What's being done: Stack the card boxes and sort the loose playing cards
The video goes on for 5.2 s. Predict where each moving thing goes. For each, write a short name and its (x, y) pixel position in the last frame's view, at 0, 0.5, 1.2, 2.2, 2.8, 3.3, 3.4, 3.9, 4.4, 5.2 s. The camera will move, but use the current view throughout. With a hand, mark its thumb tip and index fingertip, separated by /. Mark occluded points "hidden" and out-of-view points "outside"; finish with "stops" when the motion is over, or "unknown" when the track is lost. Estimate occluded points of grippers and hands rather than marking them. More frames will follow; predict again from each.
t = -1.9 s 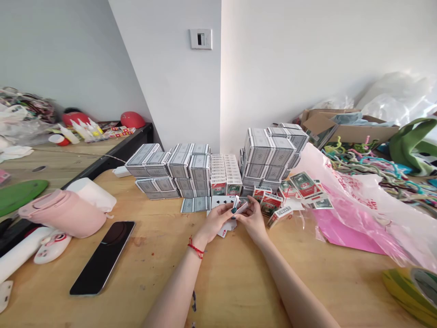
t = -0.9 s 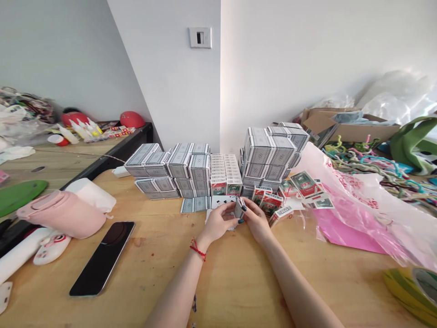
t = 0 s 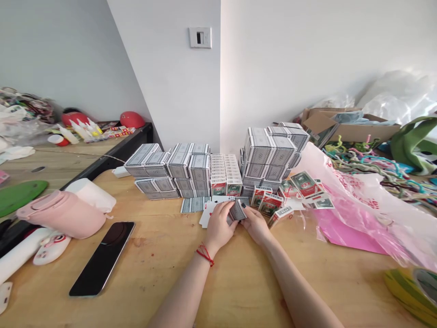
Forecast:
left hand: (235, 220)/(237, 202) (239, 221)/(236, 202) (239, 222)/(239, 202) (234, 220)/(240, 203) (234, 221)/(242, 205) (232, 221)/(241, 203) (233, 221)/(242, 203) (238, 224)/(245, 206) (243, 225)/(242, 206) (238, 220)/(240, 212)

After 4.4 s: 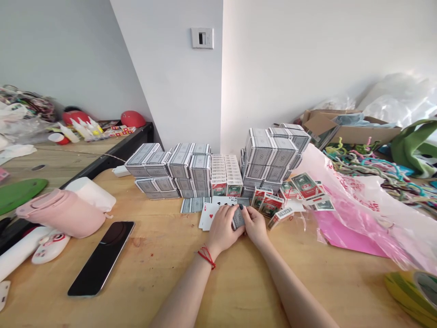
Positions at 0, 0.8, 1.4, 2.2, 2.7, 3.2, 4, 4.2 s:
grey-backed playing cards: (238, 218) (238, 217) (237, 220) (237, 221) (237, 219) (243, 206) stops
left hand: (243, 226)/(242, 207) (238, 221)/(240, 212) (232, 214)/(236, 211) (232, 214)/(233, 218) (233, 215)/(234, 211) (222, 208)/(221, 198) (204, 206)/(209, 204) (193, 206)/(200, 206)
right hand: (243, 208)/(242, 217) (242, 212)/(243, 223) (240, 213)/(239, 227) (241, 211)/(237, 222) (243, 211)/(240, 214) (249, 210)/(250, 204) (247, 212)/(245, 205) (229, 225)/(226, 213)

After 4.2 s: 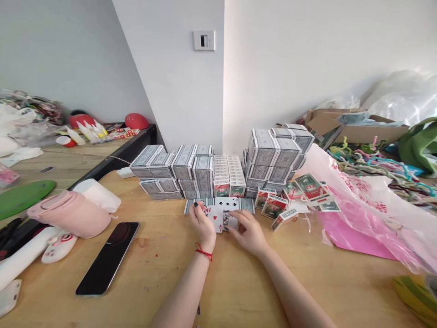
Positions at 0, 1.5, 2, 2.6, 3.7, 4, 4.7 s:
ace of hearts card: (214, 218) (231, 208) (225, 204) (210, 199) (220, 198) (221, 201) (222, 206)
queen of hearts card: hidden hidden hidden (222, 223) (232, 236) stops
left hand: (197, 206)/(203, 206) (225, 210)/(230, 216) (220, 208)/(222, 218) (205, 205)/(208, 215) (221, 208)/(225, 214) stops
right hand: (232, 226)/(229, 214) (250, 210)/(250, 208) (241, 217)/(233, 205) (242, 214)/(234, 207) (244, 214)/(235, 208) (242, 217)/(234, 210) (242, 211)/(243, 203)

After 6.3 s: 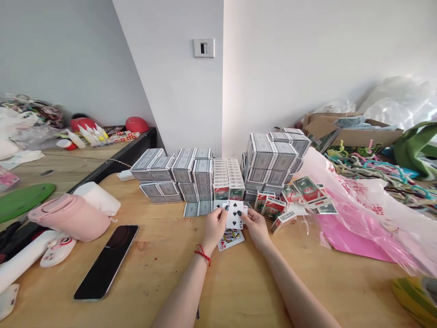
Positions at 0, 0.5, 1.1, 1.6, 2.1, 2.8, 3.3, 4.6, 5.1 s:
left hand: (228, 210)/(224, 222) (225, 208)/(224, 220) (229, 213)/(230, 219) (235, 214)/(233, 218) (232, 212)/(228, 219) (226, 211)/(224, 225) (228, 214)/(228, 221) (239, 223)/(240, 224) (234, 217)/(234, 225)

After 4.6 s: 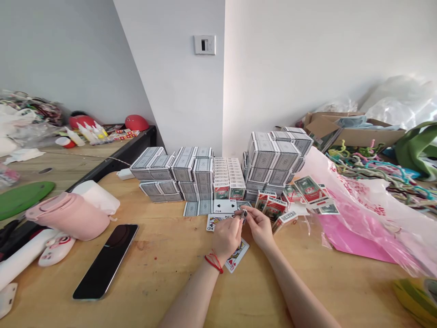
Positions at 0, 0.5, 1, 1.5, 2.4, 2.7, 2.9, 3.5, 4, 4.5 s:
black spades playing card: (240, 217) (237, 219) (240, 222) (232, 213) (231, 213) (232, 213) (237, 216) stops
left hand: (240, 222)/(241, 224) (234, 217)/(235, 224) (238, 219)/(237, 226) (227, 213)/(228, 219) (227, 213)/(228, 218) (227, 212)/(228, 217) (230, 212)/(230, 219) (230, 213)/(231, 221) stops
right hand: (246, 213)/(241, 207) (245, 214)/(239, 210) (244, 213)/(242, 211) (238, 217)/(235, 217) (239, 219)/(238, 221) (243, 214)/(241, 221) (244, 212)/(245, 223) (243, 213)/(240, 223) (240, 215)/(240, 224) (243, 215)/(241, 210)

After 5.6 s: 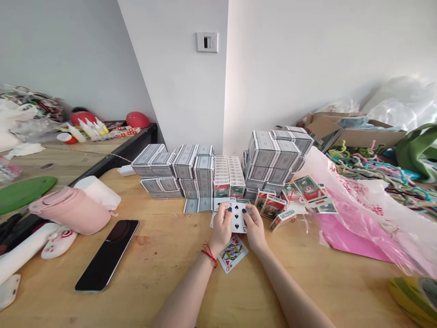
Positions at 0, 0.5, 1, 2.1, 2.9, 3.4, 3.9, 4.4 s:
left hand: (231, 211)/(234, 209) (229, 212)/(232, 208) (229, 213)/(234, 212) (231, 211)/(232, 208) (235, 211)/(235, 213) (231, 210)/(234, 216) (233, 212)/(233, 221) (235, 211)/(232, 205)
right hand: (244, 213)/(243, 208) (243, 213)/(241, 208) (243, 214)/(241, 212) (241, 213)/(243, 218) (239, 214)/(238, 216) (237, 215)/(238, 219) (235, 216)/(238, 221) (245, 209)/(246, 212)

